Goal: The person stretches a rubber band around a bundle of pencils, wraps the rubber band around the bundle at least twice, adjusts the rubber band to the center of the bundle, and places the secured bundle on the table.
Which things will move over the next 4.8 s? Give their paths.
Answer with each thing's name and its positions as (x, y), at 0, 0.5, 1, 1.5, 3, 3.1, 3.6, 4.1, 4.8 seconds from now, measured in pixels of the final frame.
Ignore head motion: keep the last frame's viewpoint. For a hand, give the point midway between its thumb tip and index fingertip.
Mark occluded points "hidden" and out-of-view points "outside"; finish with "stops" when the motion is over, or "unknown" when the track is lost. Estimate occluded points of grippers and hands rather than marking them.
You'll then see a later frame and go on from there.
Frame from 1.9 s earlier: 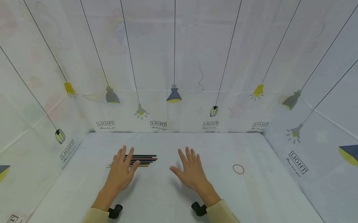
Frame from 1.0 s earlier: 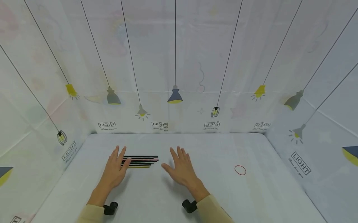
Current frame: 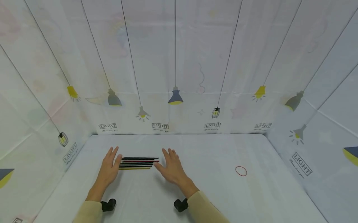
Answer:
right hand: (164, 155) (162, 154) (157, 155) (155, 154) (153, 158) (153, 160) (155, 165) (155, 167) (156, 168)

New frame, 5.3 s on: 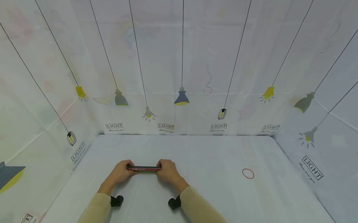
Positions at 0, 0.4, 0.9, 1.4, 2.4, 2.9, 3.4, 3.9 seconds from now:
bundle of pencils: (144, 169) (144, 168) (146, 165) (148, 165) (160, 164) (168, 165) (176, 165) (181, 165)
left hand: (142, 169) (141, 169) (142, 166) (146, 164) (157, 161) (166, 162) (173, 164) (179, 164)
right hand: (162, 169) (162, 168) (161, 164) (163, 163) (173, 162) (181, 162) (188, 163) (193, 164)

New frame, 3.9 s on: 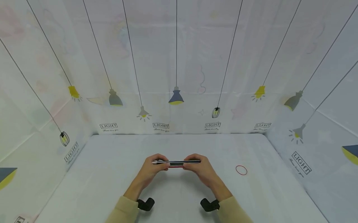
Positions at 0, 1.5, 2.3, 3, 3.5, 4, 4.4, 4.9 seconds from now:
bundle of pencils: (176, 164) (186, 164) (186, 164) (187, 165) (187, 165) (184, 164) (181, 163) (181, 163)
left hand: (174, 162) (184, 163) (184, 161) (185, 162) (185, 162) (181, 161) (178, 161) (177, 161)
right hand: (188, 162) (197, 164) (198, 164) (199, 163) (200, 164) (210, 162) (220, 163) (234, 163)

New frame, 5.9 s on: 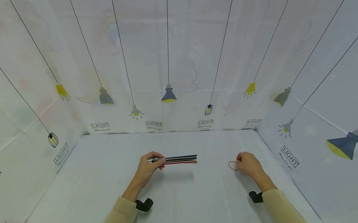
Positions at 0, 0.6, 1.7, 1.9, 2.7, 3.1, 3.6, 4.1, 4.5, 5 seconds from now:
red rubber band: (233, 165) (234, 165) (233, 166) (233, 166) (229, 165) (223, 167) (215, 169) (209, 170) (204, 170) (198, 169)
right hand: (240, 161) (242, 163) (239, 164) (239, 164) (232, 163) (226, 164) (219, 165) (213, 168) (208, 168) (203, 167)

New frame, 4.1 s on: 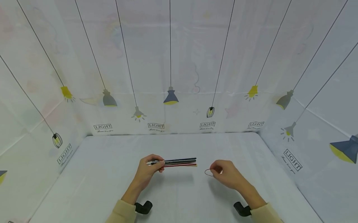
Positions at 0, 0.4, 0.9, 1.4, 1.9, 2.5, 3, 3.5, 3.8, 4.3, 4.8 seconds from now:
bundle of pencils: (172, 162) (172, 163) (173, 164) (174, 167) (176, 169) (177, 168) (178, 169) (179, 169) (181, 170) (176, 162) (174, 159)
red rubber band: (210, 172) (205, 172) (199, 171) (197, 170) (196, 170) (198, 170) (198, 171) (198, 171) (198, 172) (193, 162) (191, 158)
left hand: (169, 161) (169, 161) (170, 162) (171, 163) (172, 164) (173, 164) (174, 165) (175, 165) (176, 166) (172, 160) (171, 157)
right hand: (214, 170) (210, 170) (205, 168) (202, 164) (199, 161) (198, 161) (198, 162) (198, 162) (196, 164) (190, 171) (194, 165)

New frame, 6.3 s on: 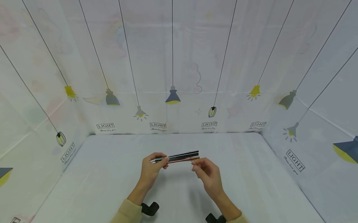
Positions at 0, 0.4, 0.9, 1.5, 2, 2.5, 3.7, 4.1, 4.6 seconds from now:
bundle of pencils: (175, 159) (176, 161) (177, 164) (183, 164) (179, 160) (180, 161) (183, 169) (184, 166) (181, 166)
red rubber band: (192, 159) (193, 159) (199, 162) (199, 164) (194, 161) (196, 162) (200, 171) (199, 167) (197, 166)
left hand: (173, 157) (174, 159) (173, 160) (177, 160) (175, 157) (176, 157) (179, 164) (179, 162) (176, 162)
right hand: (198, 165) (195, 158) (203, 153) (201, 159) (203, 165) (200, 169) (202, 165) (201, 159) (204, 164)

